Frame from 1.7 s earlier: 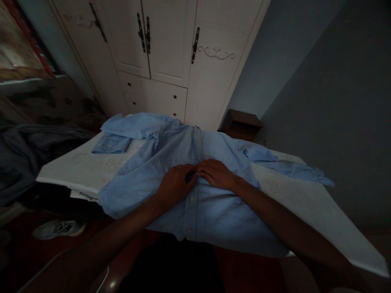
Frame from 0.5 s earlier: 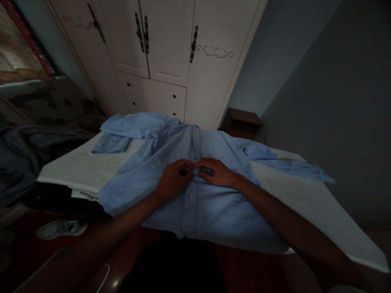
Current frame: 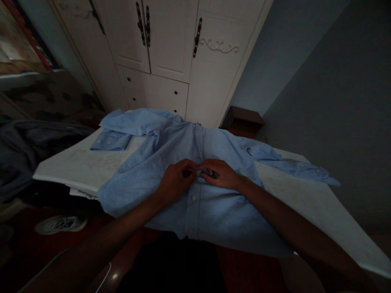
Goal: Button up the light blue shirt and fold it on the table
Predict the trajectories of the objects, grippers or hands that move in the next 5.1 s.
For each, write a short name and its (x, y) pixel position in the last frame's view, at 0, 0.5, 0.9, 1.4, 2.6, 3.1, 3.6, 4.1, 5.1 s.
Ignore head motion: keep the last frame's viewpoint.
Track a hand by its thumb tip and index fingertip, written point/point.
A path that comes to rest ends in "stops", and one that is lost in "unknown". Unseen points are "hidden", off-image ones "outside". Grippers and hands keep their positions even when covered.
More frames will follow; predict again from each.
left hand: (195, 173)/(198, 168) (198, 174)/(196, 171) (196, 172)/(195, 171) stops

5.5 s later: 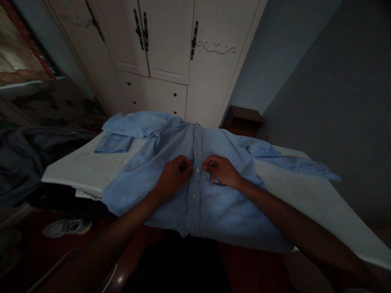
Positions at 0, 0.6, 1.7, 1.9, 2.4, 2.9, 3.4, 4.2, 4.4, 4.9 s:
left hand: (192, 166)/(190, 165) (144, 161)/(138, 156) (135, 149)/(135, 143) (175, 150)/(176, 150) (190, 149)/(192, 149) (197, 157)/(198, 153) (198, 153)/(199, 154) (198, 151)/(200, 154) (196, 152)/(201, 155) (201, 157)/(201, 155)
right hand: (202, 166)/(204, 168) (245, 175)/(250, 166) (260, 168)/(259, 167) (239, 159)/(233, 156) (199, 153)/(190, 157) (204, 154)/(201, 156) stops

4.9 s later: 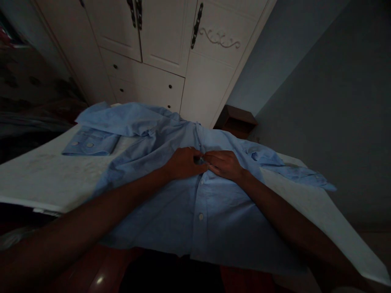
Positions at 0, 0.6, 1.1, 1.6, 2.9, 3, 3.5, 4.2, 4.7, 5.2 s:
left hand: (205, 165)/(204, 162) (204, 168)/(204, 150) (204, 166)/(205, 152) (201, 162)/(204, 150) (200, 160)/(203, 157) (200, 159)/(202, 157) (200, 157)/(201, 157) (202, 159)/(204, 156) stops

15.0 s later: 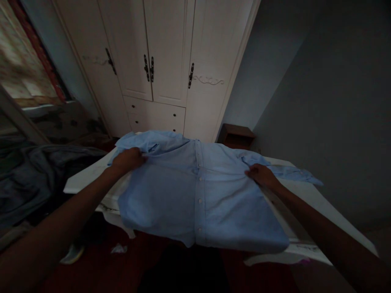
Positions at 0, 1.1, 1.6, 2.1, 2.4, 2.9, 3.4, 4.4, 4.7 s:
left hand: (147, 157)/(141, 157) (191, 151)/(191, 151) (190, 148)/(191, 148) (199, 155)/(198, 156) (197, 155)/(198, 156) (196, 152)/(198, 155) (196, 152)/(199, 154) (197, 154)/(198, 148) (197, 153)/(198, 148)
right hand: (246, 171)/(249, 174) (201, 152)/(195, 154) (201, 153)/(199, 155) (202, 150)/(201, 152) (201, 153)/(201, 149) (202, 154)/(200, 153) (202, 151)/(200, 151) (199, 154)/(198, 150) (200, 154)/(198, 149)

